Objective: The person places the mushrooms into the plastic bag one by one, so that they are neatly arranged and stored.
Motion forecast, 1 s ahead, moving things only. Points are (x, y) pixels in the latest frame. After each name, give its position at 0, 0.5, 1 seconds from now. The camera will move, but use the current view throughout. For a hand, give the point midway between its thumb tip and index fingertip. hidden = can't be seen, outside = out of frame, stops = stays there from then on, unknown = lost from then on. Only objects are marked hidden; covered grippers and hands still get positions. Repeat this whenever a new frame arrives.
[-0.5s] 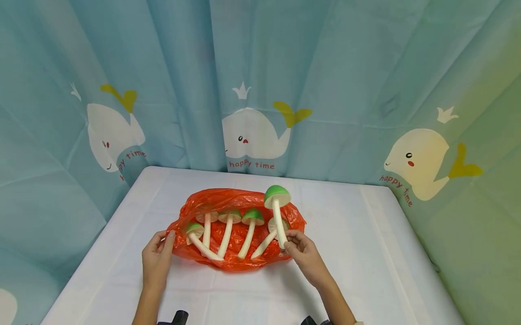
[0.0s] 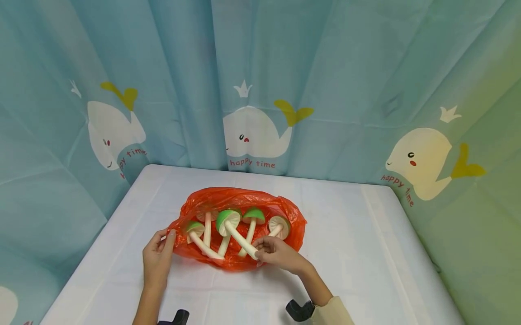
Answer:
green-capped mushroom with white stem: (235, 232) (224, 231) (221, 234)
right hand: (253, 254) (242, 249) (239, 256)

